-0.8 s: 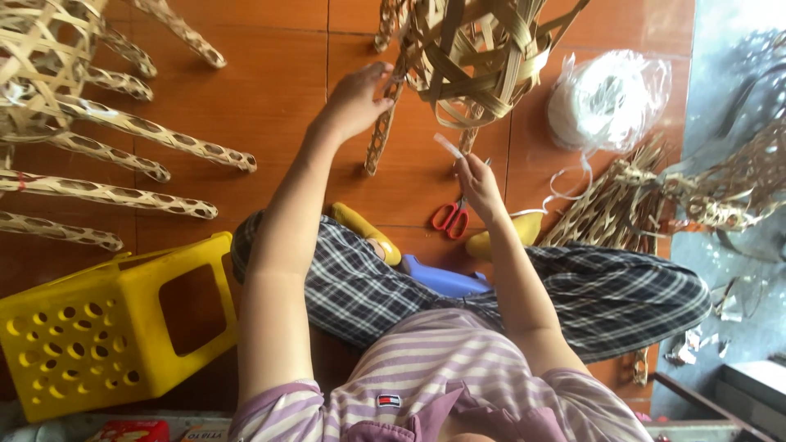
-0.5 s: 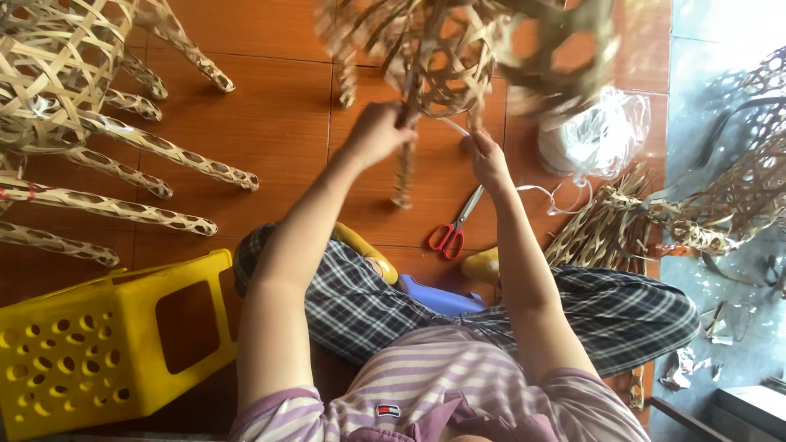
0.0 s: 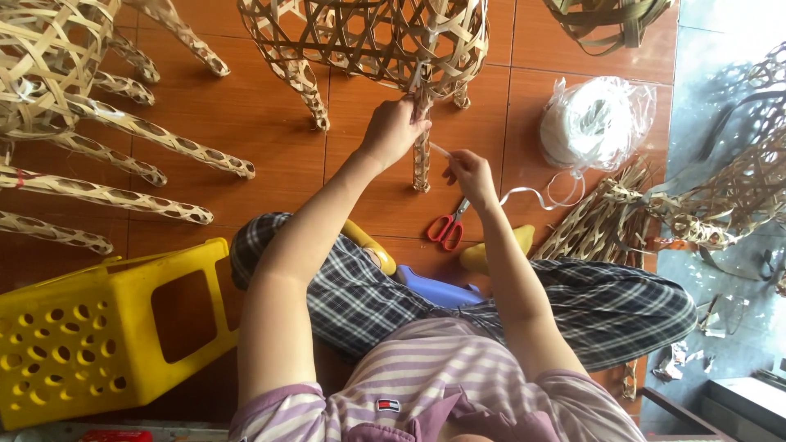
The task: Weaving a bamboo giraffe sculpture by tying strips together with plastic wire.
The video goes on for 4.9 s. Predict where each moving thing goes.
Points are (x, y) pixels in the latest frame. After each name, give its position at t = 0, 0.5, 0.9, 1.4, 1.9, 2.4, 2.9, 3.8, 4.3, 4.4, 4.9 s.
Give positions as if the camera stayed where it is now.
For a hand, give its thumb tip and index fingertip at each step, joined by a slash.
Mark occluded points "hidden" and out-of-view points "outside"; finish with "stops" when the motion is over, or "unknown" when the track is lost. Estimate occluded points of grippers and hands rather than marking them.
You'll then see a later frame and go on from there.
woven bamboo giraffe sculpture: (399, 34) (401, 34) (401, 36) (404, 34) (431, 35) (439, 26) (440, 69) (442, 79) (434, 91) (432, 100) (425, 107)
white plastic tying string: (442, 152) (422, 136) (418, 139) (419, 139) (418, 145) (417, 150) (524, 206) (520, 181) (528, 199) (531, 207) (534, 195)
left hand: (430, 123)/(418, 131) (420, 67)/(427, 81) (419, 64)/(437, 71) (415, 60)/(437, 62) (426, 6)/(427, 13) (425, 1)/(431, 8) (355, 29)/(352, 26) (384, 108)/(379, 79) (416, 143)/(416, 129) (421, 146)/(421, 136) (363, 115)/(359, 126)
right hand: (449, 159)/(444, 157) (417, 173)/(417, 167) (413, 172)/(414, 167) (412, 172)/(413, 168) (413, 172)/(412, 165) (412, 177)/(407, 166) (474, 128)/(476, 128) (464, 122)/(461, 123) (474, 156)/(474, 148) stops

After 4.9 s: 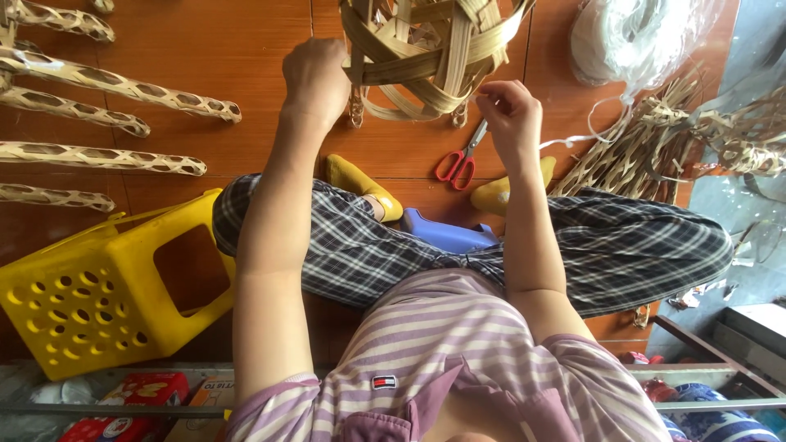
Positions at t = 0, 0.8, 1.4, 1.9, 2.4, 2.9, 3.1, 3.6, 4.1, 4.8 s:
woven bamboo giraffe sculpture: (420, 43) (477, 26) (452, 32) (424, 11) (396, 1) (390, 2) outside outside outside (396, 13)
white plastic tying string: (553, 142) (563, 110) (552, 131) (553, 150) (489, 70) (474, 81) (474, 77) (533, 145) (470, 146) (519, 102)
left hand: (347, 60)/(344, 75) (385, 37)/(385, 14) (373, 46)/outside (467, 103)/(466, 102) (445, 69)/(434, 56) (443, 63)/(433, 43) (440, 62)/(431, 42) (422, 66)/(429, 55) (436, 61)/(444, 65) (437, 78)/(436, 77)
right hand: (481, 100)/(483, 88) (468, 55)/(477, 38) (482, 79)/(491, 98) (475, 116)/(477, 115) (501, 76)/(498, 75) (484, 85)/(482, 91) (482, 82)/(479, 84) (479, 78)/(475, 83) (481, 69)/(479, 66) (455, 73)/(456, 59)

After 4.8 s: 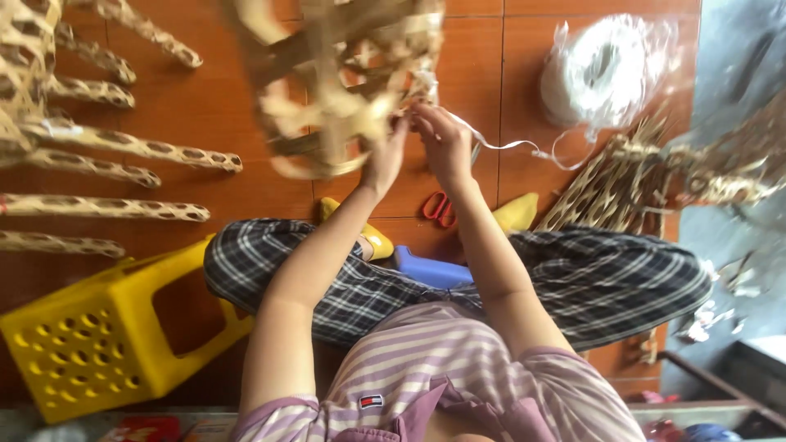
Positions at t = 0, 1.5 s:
woven bamboo giraffe sculpture: (362, 68) (327, 61)
left hand: (405, 121)/(405, 119) (378, 107)/(375, 94)
right hand: (418, 116)/(418, 104) (383, 106)/(378, 97)

